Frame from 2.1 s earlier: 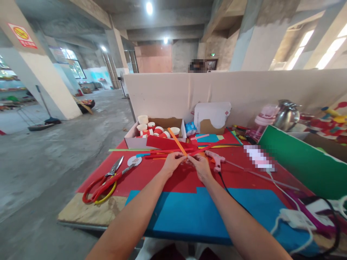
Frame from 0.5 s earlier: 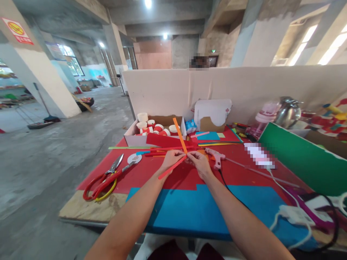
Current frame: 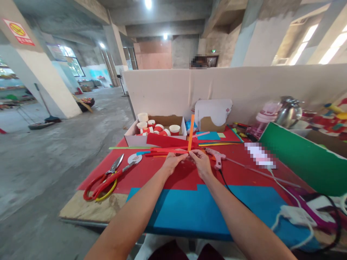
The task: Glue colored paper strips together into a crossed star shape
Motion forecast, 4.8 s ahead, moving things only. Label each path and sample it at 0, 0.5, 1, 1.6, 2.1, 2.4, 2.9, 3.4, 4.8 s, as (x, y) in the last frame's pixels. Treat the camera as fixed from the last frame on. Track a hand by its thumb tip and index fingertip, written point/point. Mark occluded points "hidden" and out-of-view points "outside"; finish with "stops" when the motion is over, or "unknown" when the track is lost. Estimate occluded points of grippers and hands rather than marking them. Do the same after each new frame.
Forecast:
right hand: (189, 151)/(190, 152) (187, 154)/(187, 154) (187, 154)/(187, 154) (187, 153)/(188, 154) (187, 153)/(189, 154) (187, 154)/(189, 155) (187, 153)/(188, 155) (186, 155)/(188, 155) (185, 158)/(186, 155)

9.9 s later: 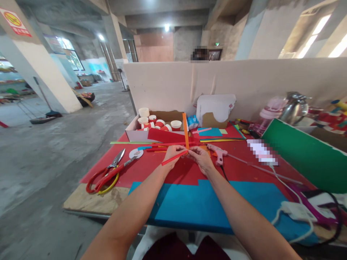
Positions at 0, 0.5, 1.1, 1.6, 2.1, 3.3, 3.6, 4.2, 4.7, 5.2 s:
left hand: (190, 150)/(188, 150) (190, 150)/(189, 151) (189, 148)/(187, 150) (180, 141)/(177, 145) (165, 135)/(163, 135) (189, 150)/(188, 151) stops

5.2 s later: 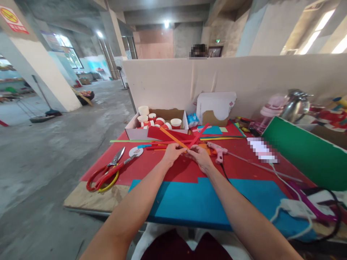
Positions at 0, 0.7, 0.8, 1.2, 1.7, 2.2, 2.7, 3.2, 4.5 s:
left hand: (188, 149)/(186, 149) (188, 148)/(186, 149) (188, 148)/(186, 149) (189, 148)/(186, 149) (175, 136)/(174, 137) (167, 132)/(167, 135) (190, 147)/(189, 148) (190, 147)/(188, 148) (191, 149)/(191, 146)

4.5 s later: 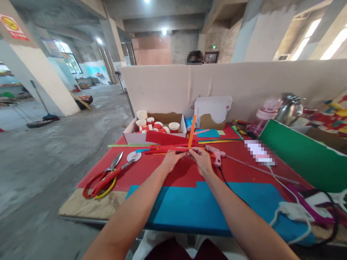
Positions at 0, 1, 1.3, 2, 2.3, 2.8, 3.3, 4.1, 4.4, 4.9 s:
left hand: (189, 153)/(189, 150) (187, 150)/(184, 152) (187, 150)/(184, 152) (185, 149)/(183, 150) (177, 144)/(175, 145) (179, 143)/(178, 146) (186, 149)/(184, 153) (188, 152)/(185, 154) (187, 150)/(183, 152) (186, 150)/(183, 151)

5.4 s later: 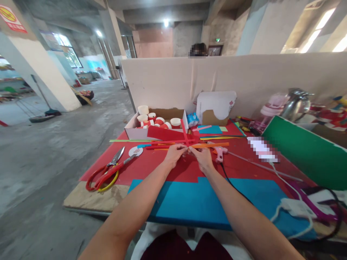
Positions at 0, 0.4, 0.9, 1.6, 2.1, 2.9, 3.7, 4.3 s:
left hand: (190, 148)/(189, 149) (189, 148)/(187, 149) (189, 149)/(187, 150) (189, 146)/(188, 147) (188, 149)/(186, 150) (186, 143)/(183, 145) (182, 139)/(179, 141) (185, 142)/(184, 146)
right hand: (189, 146)/(190, 149) (190, 147)/(190, 148) (188, 148)/(189, 147) (189, 146)/(189, 147) (187, 150)/(188, 151) (188, 148)/(189, 145) (196, 141)/(195, 141) (191, 145)/(192, 145)

